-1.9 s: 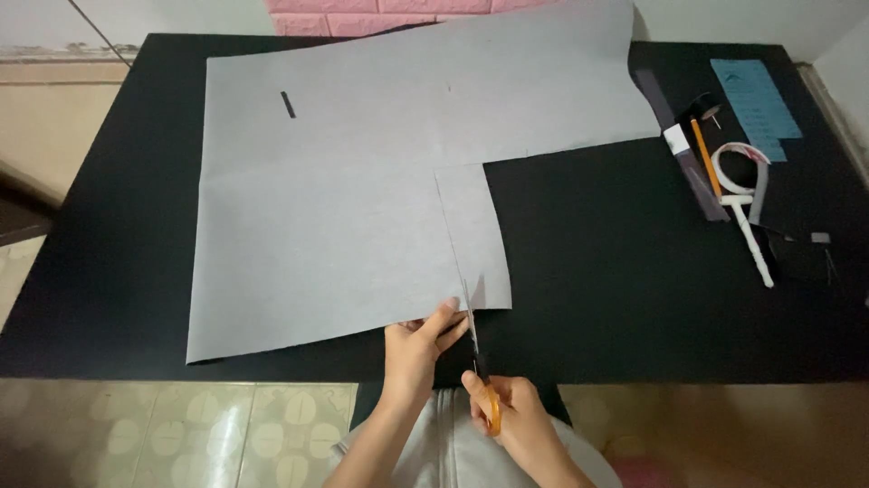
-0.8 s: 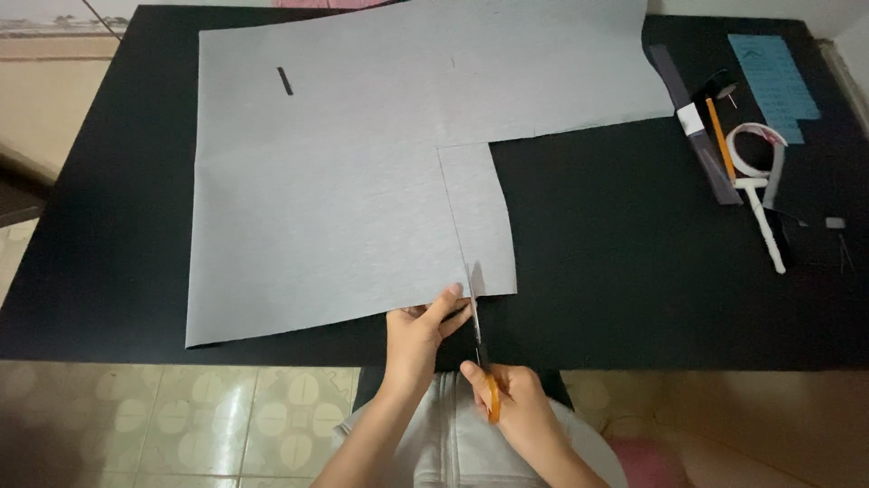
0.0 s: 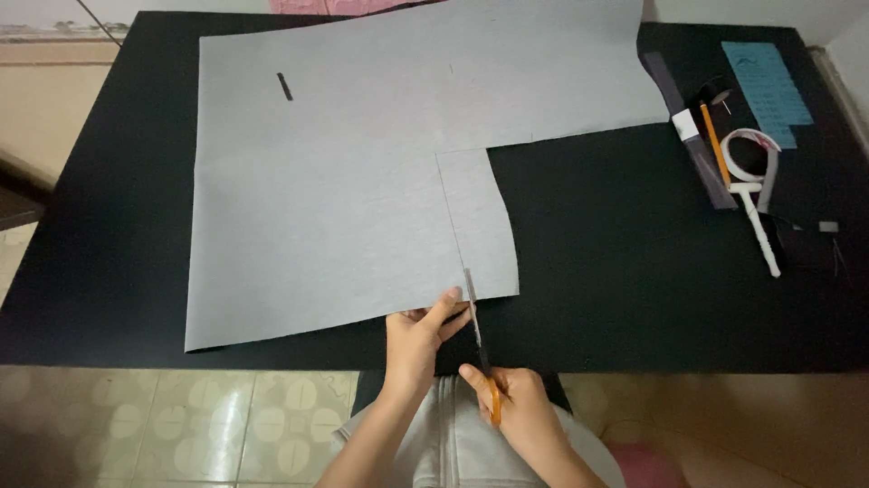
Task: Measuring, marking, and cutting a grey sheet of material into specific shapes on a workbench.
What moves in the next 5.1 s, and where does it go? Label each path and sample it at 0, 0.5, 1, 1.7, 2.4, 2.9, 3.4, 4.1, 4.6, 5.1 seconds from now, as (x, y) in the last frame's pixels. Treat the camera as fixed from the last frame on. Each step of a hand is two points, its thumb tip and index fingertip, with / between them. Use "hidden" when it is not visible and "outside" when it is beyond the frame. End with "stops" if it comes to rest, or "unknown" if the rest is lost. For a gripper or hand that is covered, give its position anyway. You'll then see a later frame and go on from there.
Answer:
orange-handled scissors: (483, 355) (483, 356) (482, 347) (477, 328) (479, 331) (478, 331) (481, 323) (474, 305) stops
left hand: (455, 292)/(460, 295) (455, 292)/(458, 288) (456, 290)/(456, 287) (455, 294)/(457, 299) (457, 293)/(450, 312) (456, 294)/(453, 295) (457, 294)/(457, 304) (455, 295)/(431, 333) (456, 295)/(423, 336) (458, 297)/(432, 338)
right hand: (465, 369)/(488, 410) (464, 368)/(487, 411) (469, 358)/(481, 402) (464, 336)/(475, 380) (462, 336)/(483, 380) (461, 335)/(482, 380) (466, 333)/(479, 378) (462, 310)/(473, 357) (456, 315)/(474, 360) (455, 316)/(479, 361)

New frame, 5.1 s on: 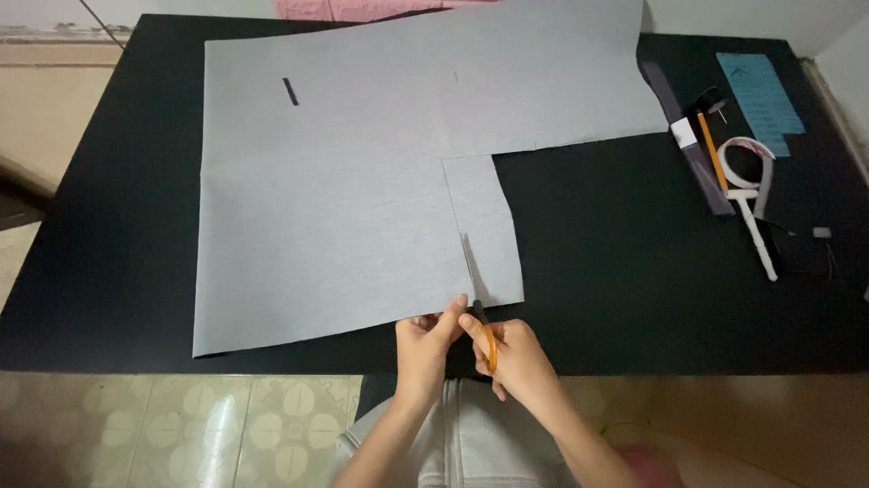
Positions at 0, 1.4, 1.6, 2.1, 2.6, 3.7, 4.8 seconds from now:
orange-handled scissors: (479, 309) (479, 310) (479, 306) (478, 283) (476, 286) (476, 287) (471, 270)
left hand: (464, 298)/(438, 338) (462, 298)/(443, 329) (463, 297)/(434, 336) (462, 295)/(456, 314) (461, 297)/(456, 317) (462, 298)/(456, 306) (460, 295)/(464, 290)
right hand: (461, 317)/(484, 361) (463, 318)/(483, 360) (463, 314)/(481, 357) (462, 292)/(476, 332) (459, 295)/(474, 332) (458, 296)/(483, 333) (455, 276)/(470, 315)

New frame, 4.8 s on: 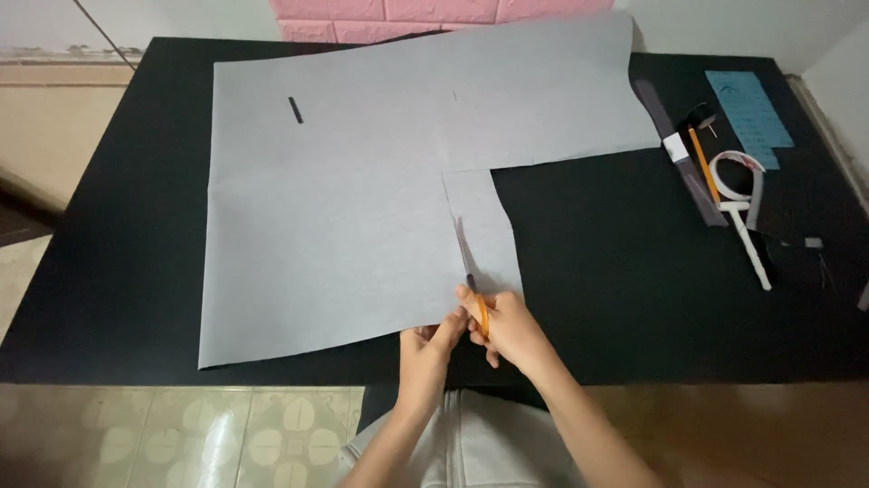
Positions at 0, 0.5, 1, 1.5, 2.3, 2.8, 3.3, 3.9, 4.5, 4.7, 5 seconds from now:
orange-handled scissors: (471, 282) (471, 282) (471, 283) (471, 284) (466, 266) (465, 264) (464, 264) (465, 264) (460, 255) stops
left hand: (460, 307)/(464, 302) (460, 310)/(461, 308) (461, 307)/(457, 318) (462, 307)/(446, 329) (458, 309)/(446, 329) (457, 309)/(448, 324) (458, 310)/(453, 310) (460, 310)/(444, 332) (457, 312)/(437, 342) (453, 308)/(457, 311) (452, 309)/(457, 303)
right hand: (456, 288)/(470, 327) (454, 290)/(472, 329) (454, 291)/(474, 328) (451, 291)/(473, 328) (450, 271)/(473, 310) (447, 269)/(473, 310) (445, 271)/(473, 311) (445, 272)/(474, 308) (442, 260)/(471, 301) (438, 253)/(459, 298) (438, 252)/(457, 299)

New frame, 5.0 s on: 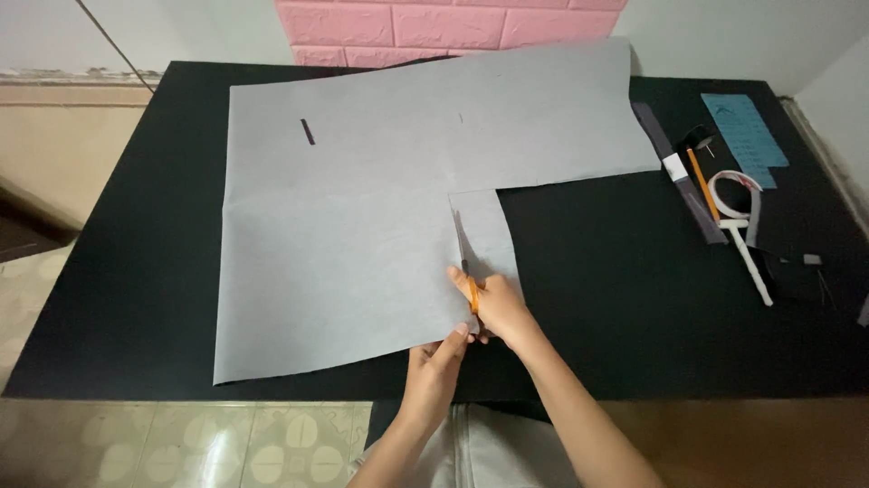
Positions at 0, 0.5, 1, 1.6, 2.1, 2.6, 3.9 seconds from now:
left hand: (462, 325)/(466, 320) (463, 326)/(462, 320) (463, 325)/(457, 350) (462, 324)/(456, 301) (463, 326)/(456, 338) (463, 326)/(462, 332) (464, 327)/(465, 342)
right hand: (448, 270)/(466, 315) (446, 271)/(472, 315) (446, 274)/(472, 315) (447, 274)/(470, 314) (449, 269)/(468, 310) (446, 256)/(472, 294) (442, 261)/(472, 295)

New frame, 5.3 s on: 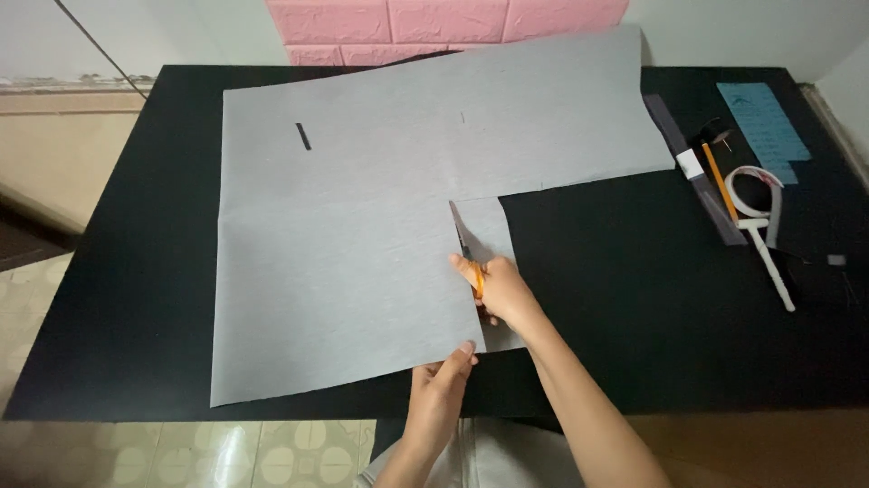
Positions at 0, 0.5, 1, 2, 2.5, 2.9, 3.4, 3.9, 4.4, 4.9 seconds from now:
grey sheet of material: (403, 202) (405, 204) (407, 205) (400, 233) (415, 201) (404, 215) (400, 216) (402, 211) stops
orange-handled scissors: (467, 252) (466, 253) (478, 274) (615, 260) (604, 234) (590, 252) (556, 313) (640, 283) (597, 272) (565, 264)
left hand: (468, 342)/(465, 343) (468, 340)/(452, 376) (460, 332)/(436, 364) (519, 282)/(509, 288) (362, 267)/(313, 233) (241, 256)/(205, 251) (199, 223)/(186, 191) (359, 292)/(329, 245) (439, 297)/(392, 279) (432, 263)/(425, 277)
right hand: (449, 256)/(472, 291) (445, 257)/(471, 290) (462, 255)/(472, 303) (597, 281)/(597, 286) (609, 267)/(606, 250) (602, 282)/(596, 264) (577, 346)/(564, 313) (632, 309)/(632, 286) (606, 300)/(591, 299) (564, 279)/(590, 291)

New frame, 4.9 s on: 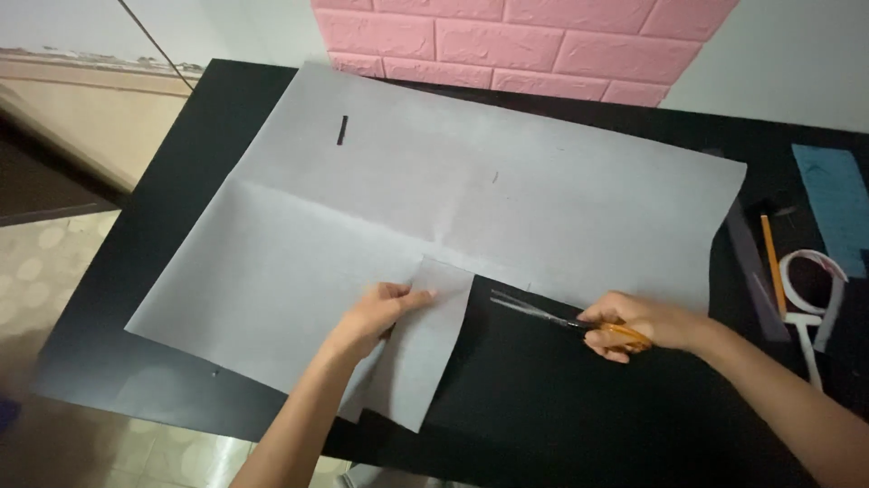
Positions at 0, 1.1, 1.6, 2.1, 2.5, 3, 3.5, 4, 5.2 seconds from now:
orange-handled scissors: (577, 324) (513, 279) (510, 280) stops
left hand: (437, 298)/(430, 308) (442, 322)/(438, 326) (439, 326)/(438, 327) (436, 324)/(432, 319) (442, 324)/(435, 316) (440, 324)/(433, 314) (439, 324)/(435, 316) (441, 323)/(437, 316) (429, 323)/(425, 320)
right hand: (572, 341)/(600, 356) (515, 291)/(541, 304) (514, 294)/(539, 305) (513, 298)/(538, 306) (512, 300)/(539, 307) (515, 300)/(538, 308) (518, 303)/(536, 310) (518, 302)/(536, 310) (515, 305)/(529, 312)

